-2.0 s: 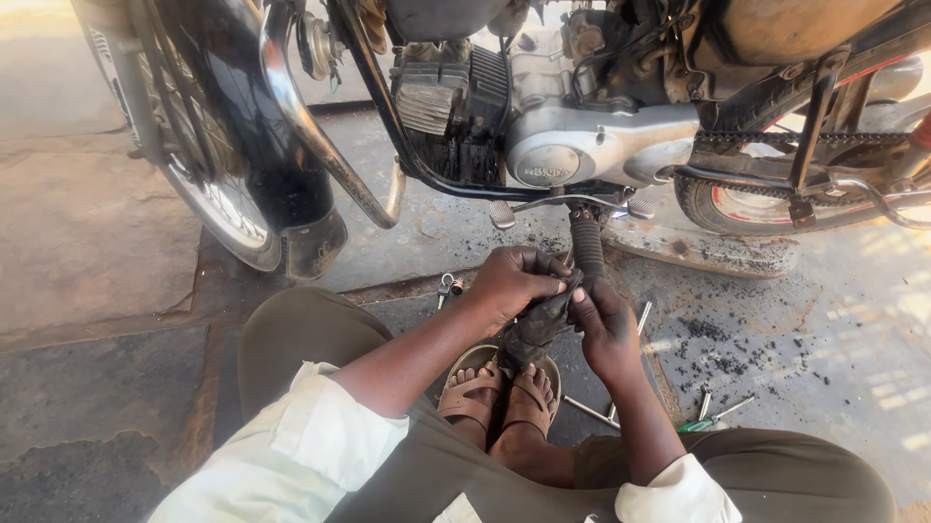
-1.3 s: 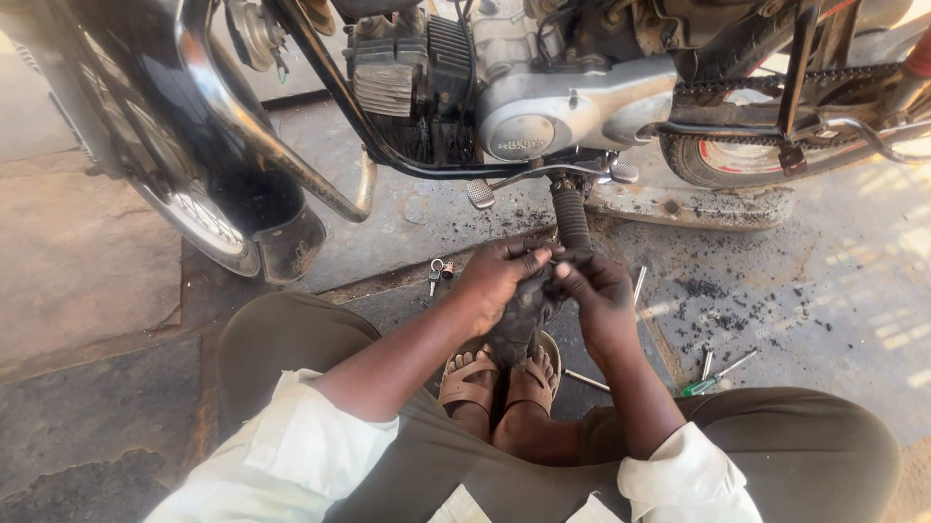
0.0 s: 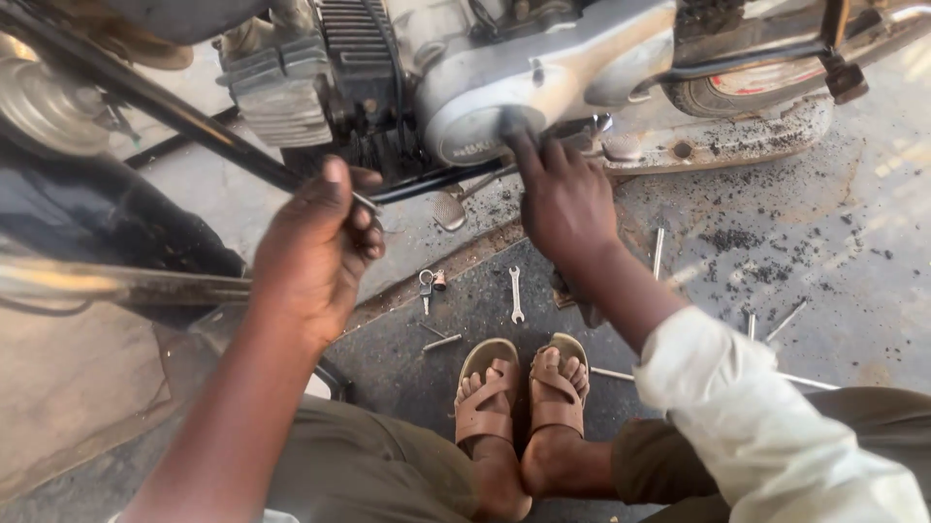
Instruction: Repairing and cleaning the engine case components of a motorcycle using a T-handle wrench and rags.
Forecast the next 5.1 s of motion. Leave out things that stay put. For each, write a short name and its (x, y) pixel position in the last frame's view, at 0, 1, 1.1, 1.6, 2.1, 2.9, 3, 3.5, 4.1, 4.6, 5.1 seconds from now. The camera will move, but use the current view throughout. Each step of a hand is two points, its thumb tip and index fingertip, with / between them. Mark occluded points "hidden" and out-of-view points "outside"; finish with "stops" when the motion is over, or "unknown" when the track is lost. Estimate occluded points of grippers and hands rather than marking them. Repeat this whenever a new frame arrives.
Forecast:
dark greasy rag: (576, 295) (515, 135) (514, 137) (519, 125) (526, 132) (571, 277) (567, 269) (561, 274) (543, 281) (539, 285) (532, 256)
small steel bolt: (364, 202) (289, 175) (289, 177) (314, 191) (333, 195) (376, 210) hidden hidden hidden (376, 159) (375, 166)
left hand: (338, 167)/(370, 192) (264, 146)/(278, 154) (265, 147)/(280, 159) (294, 156)/(317, 176) (315, 156)/(337, 178) (371, 174)/(388, 195) (380, 176)/(396, 198) (388, 170)/(407, 193) (376, 162)/(396, 175) (388, 168)/(408, 191) (402, 178)/(415, 199)
right hand: (547, 183)/(515, 120) (524, 182)/(547, 88) (521, 188)/(496, 112) (520, 195)/(525, 120) (516, 186)/(532, 121) (544, 173)/(531, 149) (530, 179)/(514, 154) (510, 185)/(508, 176) (498, 194)/(482, 177) (499, 190)/(488, 183) (519, 158)/(485, 145)

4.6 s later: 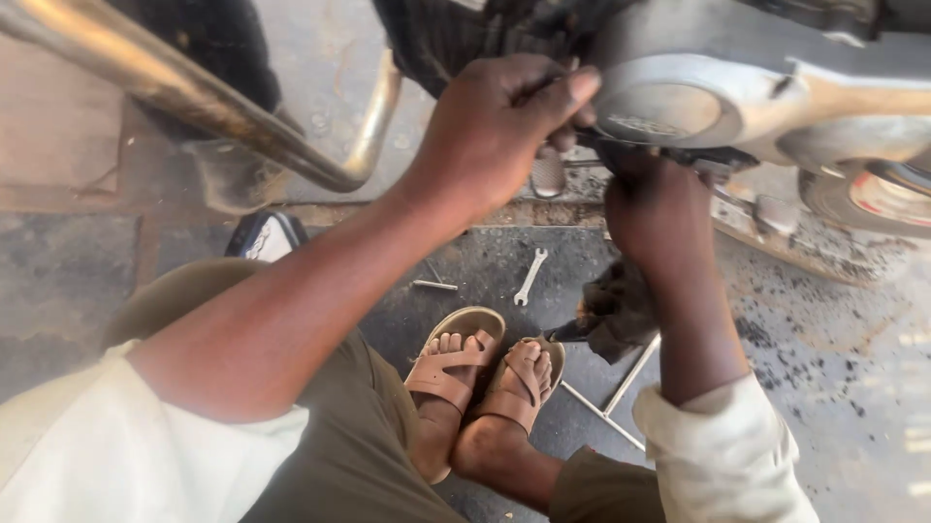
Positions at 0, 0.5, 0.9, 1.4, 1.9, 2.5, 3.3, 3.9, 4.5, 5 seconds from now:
dark greasy rag: (618, 302) (642, 274) (625, 292) (650, 271) (611, 298) (682, 246) (683, 226) (726, 166) (699, 209) (700, 224)
left hand: (588, 87)/(576, 129) (592, 111)/(573, 142) (588, 108)/(571, 142) (595, 100)/(582, 136) (597, 120)/(574, 154) (591, 126)/(582, 153) (631, 162)/(618, 188) (601, 168)/(591, 195) (613, 172)/(605, 198) (615, 175)/(609, 200)
right hand: (640, 179)/(628, 162) (704, 159)/(674, 122) (640, 168)/(642, 152) (721, 160)/(712, 129) (683, 147)/(689, 105) (774, 174)/(838, 96) (749, 161)/(890, 118) (740, 147)/(818, 136) (760, 152)/(849, 40) (766, 142)/(838, 55)

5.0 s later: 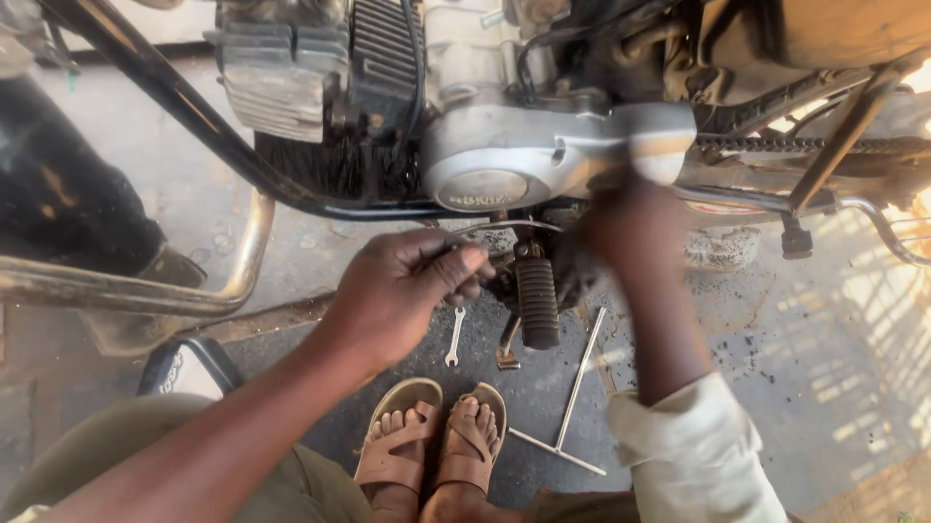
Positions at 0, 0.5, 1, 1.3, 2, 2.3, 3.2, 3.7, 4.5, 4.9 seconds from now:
dark greasy rag: (579, 261) (576, 262) (593, 267) (646, 269) (592, 197) (594, 140) (553, 132) (592, 178) (601, 194) (494, 268)
small steel bolt: hidden hidden (453, 285) (456, 277) (467, 275) (459, 232) (335, 183) (363, 188) (379, 195) (428, 226)
left hand: (474, 258)/(483, 273) (450, 252)/(459, 270) (464, 258)/(468, 273) (464, 247)/(470, 260) (479, 249)/(482, 254) (477, 251)/(484, 239) (357, 196)/(368, 182) (379, 199)/(396, 189) (389, 214)/(413, 211) (493, 278)/(504, 291)
right hand: (605, 185)/(627, 115) (606, 228)/(659, 183) (612, 252)/(597, 231) (724, 228)/(717, 191) (603, 163)/(604, 174) (632, 109)/(605, 119) (535, 159)/(543, 141) (593, 133)/(591, 124) (642, 144)/(623, 122) (486, 292)/(449, 272)

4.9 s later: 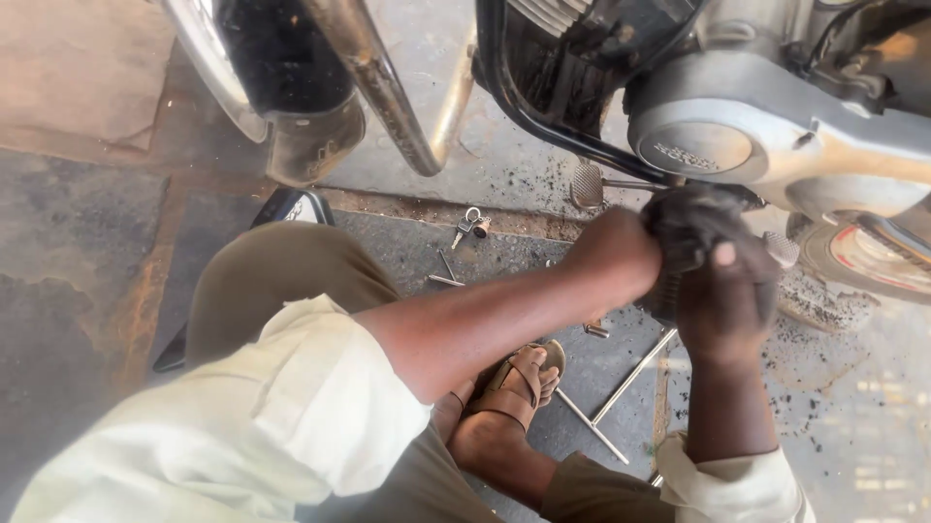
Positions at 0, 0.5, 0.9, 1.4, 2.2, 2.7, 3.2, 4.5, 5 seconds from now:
dark greasy rag: (691, 232) (706, 246) (727, 228) (747, 254) outside hidden hidden (600, 313) (554, 338)
small steel bolt: (667, 165) (714, 228) (752, 280) (710, 160) hidden hidden hidden hidden hidden
left hand: (657, 244)/(658, 261) (648, 256)/(650, 264) (736, 297)/(747, 309) (707, 156)/(724, 170) outside unknown
right hand: (722, 248)/(679, 216) (786, 238)/(751, 212) (746, 235)/(734, 216) (828, 222)/(787, 212) outside unknown

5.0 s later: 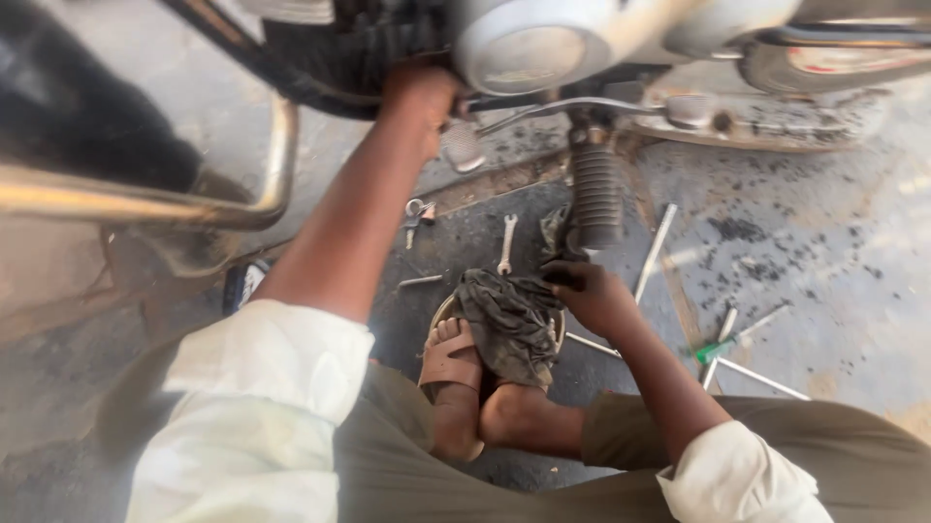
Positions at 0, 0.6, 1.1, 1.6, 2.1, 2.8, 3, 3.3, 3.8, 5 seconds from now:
dark greasy rag: (516, 317) (510, 312) (510, 312) (510, 312) (510, 312) (510, 312) (510, 312) (510, 312) (523, 289) (523, 216)
steel T-handle wrench: (649, 269) (647, 270) (742, 248) (722, 292) (524, 230) (539, 225) (545, 230) (607, 311) (704, 262) (595, 293)
left hand: (466, 94)/(467, 94) (449, 77)/(464, 85) (466, 85)/(476, 90) (469, 54)/(472, 57) (466, 65)/(471, 62) (467, 69)/(476, 61) (457, 74)/(473, 65) (439, 143)/(456, 134) (537, 335)/(545, 321) (470, 139)/(504, 154)
right hand: (549, 289)/(546, 269) (613, 328)/(637, 335) (736, 265)/(710, 257) (655, 458)/(649, 417) (519, 334)/(524, 304) (538, 324)/(528, 303) (558, 338)/(540, 313) (693, 447)/(644, 415) (760, 417)/(710, 393) (666, 425)/(638, 393)

